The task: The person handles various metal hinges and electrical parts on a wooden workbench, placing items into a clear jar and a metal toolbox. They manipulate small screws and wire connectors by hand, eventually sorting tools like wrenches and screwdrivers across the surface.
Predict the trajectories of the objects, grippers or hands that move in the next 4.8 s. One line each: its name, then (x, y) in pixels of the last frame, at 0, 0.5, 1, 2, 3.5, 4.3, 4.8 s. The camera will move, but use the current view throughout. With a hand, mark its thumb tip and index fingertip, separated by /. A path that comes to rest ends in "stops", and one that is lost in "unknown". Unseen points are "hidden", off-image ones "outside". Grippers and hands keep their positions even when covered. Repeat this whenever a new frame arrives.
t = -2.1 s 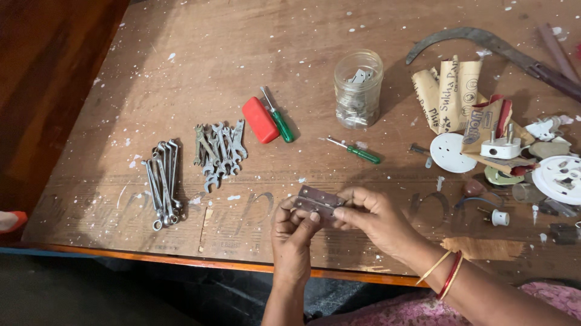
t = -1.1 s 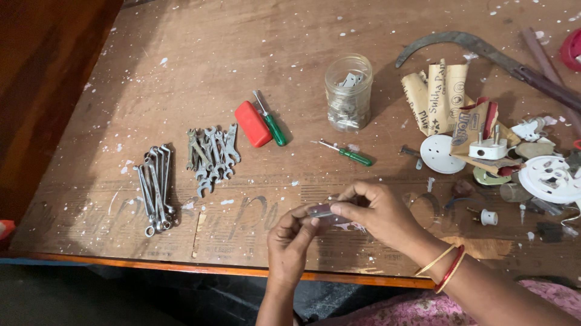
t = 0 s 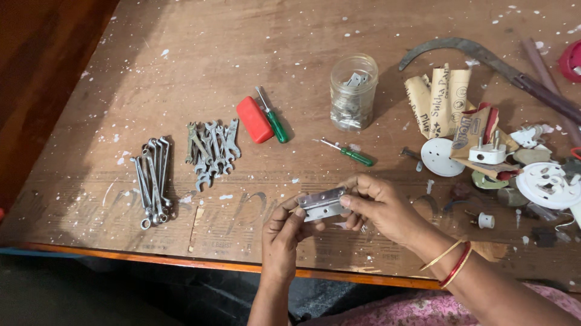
metal hinge: (324, 205) (327, 209) (325, 202) (359, 52) (306, 179) stops
clear jar: (353, 93) (353, 93) (353, 93) (353, 93) (322, 173) (309, 185) (309, 185)
left hand: (298, 210)/(305, 198) (299, 210)/(305, 203) (317, 212)/(313, 198) (288, 191)/(284, 178) (304, 200)/(286, 175) (384, 262)/(384, 244) (434, 256)/(446, 235)
right hand: (346, 200)/(338, 194) (348, 190)/(335, 194) (342, 203)/(335, 195) (359, 41)/(361, 31) (343, 171)/(334, 151) (423, 195)/(413, 168) (449, 221)/(454, 197)

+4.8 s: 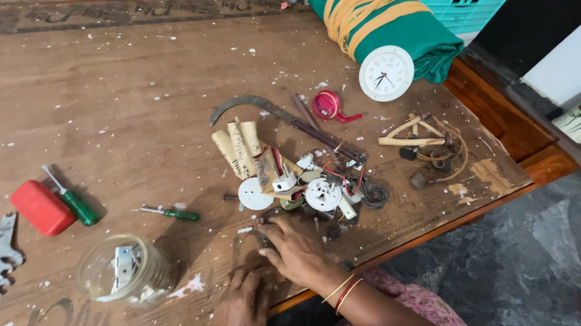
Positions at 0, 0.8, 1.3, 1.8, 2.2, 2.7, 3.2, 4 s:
round white electrical socket base: (323, 194) (294, 192) (266, 187) stops
electrical part with red wire: (336, 173) (301, 175) (269, 168) stops
small black metal piece: (334, 232) (334, 232) (334, 232) (334, 232) (334, 232) (241, 245) (224, 250) (251, 252)
left hand: (267, 289)/(269, 266) (298, 276)/(285, 235) (264, 242)/(243, 211) (261, 270)/(254, 254) (261, 275)/(257, 259) (233, 252)/(238, 233) (226, 253)/(224, 234) (235, 248)/(254, 242)
right hand: (266, 254)/(265, 232) (305, 193)/(310, 164) (287, 184)/(287, 155) (312, 214)/(312, 206) (304, 209)/(303, 199) (259, 243)/(252, 233) (315, 223)/(307, 214) (265, 251)/(267, 235)

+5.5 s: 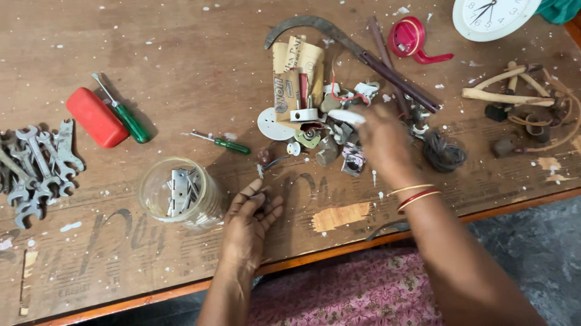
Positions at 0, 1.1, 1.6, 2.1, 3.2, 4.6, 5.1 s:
round white electrical socket base: (346, 117) (393, 124) stops
white three-pin plug: (304, 114) (304, 114) (304, 114) (304, 114) (304, 114) (304, 114) (268, 133)
folded red-backed sandpaper: (289, 93) (289, 93) (289, 93) (289, 93) (289, 93) (289, 93) (256, 117)
electrical part with red wire: (348, 98) hidden hidden hidden (364, 98) stops
small black metal piece: (262, 203) (269, 183) (227, 191) (175, 200) stops
small silver bracket: hidden hidden hidden hidden hidden (275, 196) (265, 204)
left hand: (257, 197)/(260, 183) (263, 194)/(270, 164) (273, 190)/(279, 169) (289, 198)/(289, 174) (287, 192)/(281, 171) (278, 192)/(275, 169) (263, 188)/(261, 172)
right hand: (359, 129)/(352, 110) (278, 187)/(271, 161) (246, 141)/(234, 122) (370, 128)/(371, 116) (342, 130)/(352, 121) (349, 143)/(355, 130) (284, 180)/(268, 155)

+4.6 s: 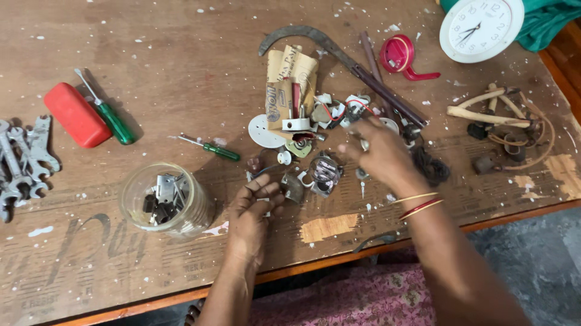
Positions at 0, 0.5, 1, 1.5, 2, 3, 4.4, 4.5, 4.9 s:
white three-pin plug: (296, 124) (263, 141) hidden hidden hidden hidden hidden hidden hidden
folded red-backed sandpaper: (281, 103) (252, 125) (256, 110) stops
electrical part with red wire: (356, 110) (356, 110) (344, 131) (333, 150) (355, 133) stops
small silver bracket: (265, 205) (255, 212) (254, 203) (264, 201) (273, 197) (278, 185) (180, 190) stops
left hand: (269, 201)/(267, 178) (255, 197)/(253, 180) (257, 208)/(253, 180) (266, 203)/(261, 183) (279, 204)/(267, 180) (271, 203)/(256, 174) (302, 197)/(301, 184) (296, 193)/(296, 185) (286, 184)/(282, 172)
right hand: (343, 154)/(349, 142) (276, 189)/(262, 163) (328, 135)/(330, 99) (340, 159)/(338, 145) (326, 166)/(325, 134) (282, 187)/(280, 175) (313, 170)/(312, 161) (314, 168)/(314, 162) (310, 176)/(311, 168)

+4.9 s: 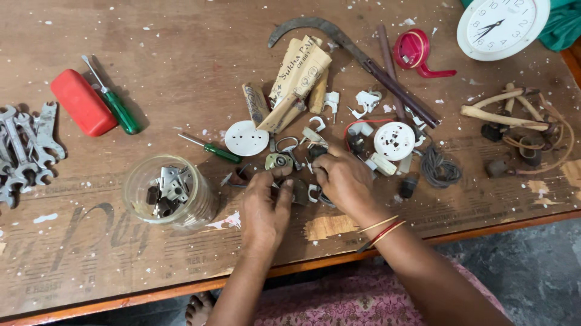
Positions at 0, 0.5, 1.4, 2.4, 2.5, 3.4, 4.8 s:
white plastic pipe clip: (311, 166) (271, 185) (281, 193) (231, 147) (185, 154) (163, 192) (163, 192)
white plastic pipe clip: (318, 123) (318, 123) (313, 141) (245, 128) (200, 132) (148, 186) (148, 186)
left hand: (288, 182)/(285, 170) (256, 167)/(270, 157) (262, 166)/(283, 160) (280, 184)/(257, 146) (282, 186)/(272, 165) (280, 190)/(274, 166) (235, 180)/(244, 164)
right hand: (314, 174)/(315, 166) (303, 164)/(299, 158) (320, 142)/(312, 134) (236, 141)/(232, 125) (193, 151)/(183, 138) (390, 110)/(388, 102) (324, 135)/(322, 117)

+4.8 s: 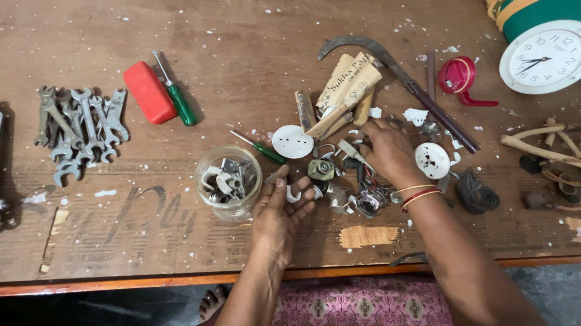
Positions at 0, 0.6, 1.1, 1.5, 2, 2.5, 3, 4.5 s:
white plastic pipe clip: (293, 195) (289, 186) (295, 191) (306, 194) (323, 226) (326, 219) hidden (308, 198)
white plastic pipe clip: (349, 203) (349, 203) (349, 203) (349, 203) (361, 189) (373, 160) (397, 154) (305, 202)
left hand: (280, 181)/(287, 167) (296, 188)/(289, 163) (304, 187)/(305, 172) (283, 173)/(308, 167) (328, 189)/(326, 183) (323, 223)/(313, 211) (327, 204)/(324, 209) (295, 181)/(311, 178)
right hand: (361, 150)/(361, 133) (373, 142)/(375, 138) (369, 151)/(368, 142) (355, 173)/(355, 162) (373, 187)/(367, 171) (381, 168)/(376, 162) (415, 151)/(399, 148) (415, 175)/(407, 170)

